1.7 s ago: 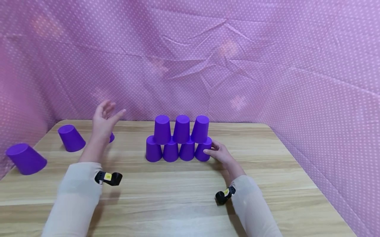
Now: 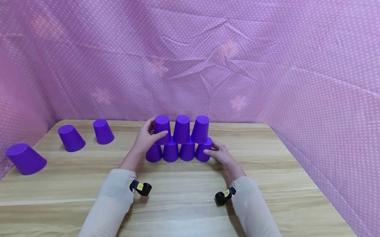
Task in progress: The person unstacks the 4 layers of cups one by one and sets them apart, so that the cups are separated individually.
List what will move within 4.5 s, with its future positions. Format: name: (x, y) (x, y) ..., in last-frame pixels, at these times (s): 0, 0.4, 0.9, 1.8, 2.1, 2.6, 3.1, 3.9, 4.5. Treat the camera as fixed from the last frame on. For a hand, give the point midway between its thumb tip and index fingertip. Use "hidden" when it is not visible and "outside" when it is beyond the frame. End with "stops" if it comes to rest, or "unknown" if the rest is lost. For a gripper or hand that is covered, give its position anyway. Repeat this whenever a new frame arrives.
purple plastic cup: (163, 130) (161, 129) (151, 125) (115, 132) (105, 135) (90, 139) (79, 144) (72, 147) (68, 149)
left hand: (160, 124) (158, 124) (147, 120) (111, 126) (102, 130) (85, 133) (72, 137) (64, 142) (64, 142)

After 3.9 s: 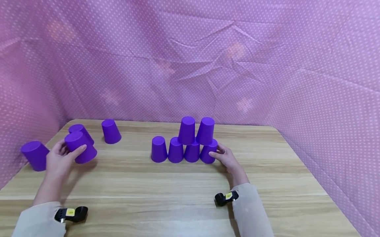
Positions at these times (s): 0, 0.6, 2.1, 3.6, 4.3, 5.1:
purple plastic cup: (81, 147) (78, 148) (90, 149) (94, 149) stops
left hand: (74, 142) (73, 142) (84, 143) (89, 142) (81, 131) (104, 112)

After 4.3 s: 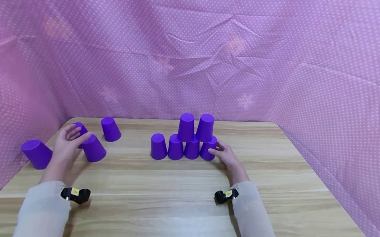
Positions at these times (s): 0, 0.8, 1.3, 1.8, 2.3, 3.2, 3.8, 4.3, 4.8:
purple plastic cup: (186, 127) (186, 127) (186, 127) (186, 127) (186, 127) (186, 127) (186, 127) (185, 126) (177, 125)
left hand: (80, 129) (102, 110) (129, 114) (150, 117) (165, 119) (183, 121) (183, 121) (181, 120) (173, 119)

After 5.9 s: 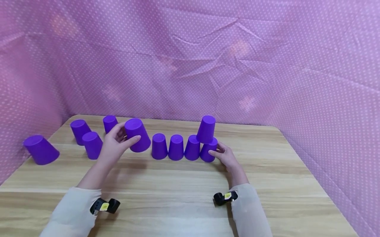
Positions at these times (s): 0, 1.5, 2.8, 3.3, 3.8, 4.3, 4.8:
purple plastic cup: (137, 135) (74, 157) hidden hidden hidden (63, 160) (63, 160)
left hand: (132, 129) (67, 153) unknown

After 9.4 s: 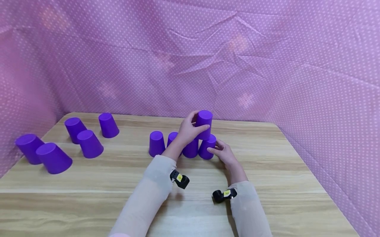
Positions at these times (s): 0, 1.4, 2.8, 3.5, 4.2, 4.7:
purple plastic cup: (204, 124) (151, 110) (136, 123) stops
left hand: (202, 118) (148, 104) (133, 117) (134, 119) (132, 117) (128, 111)

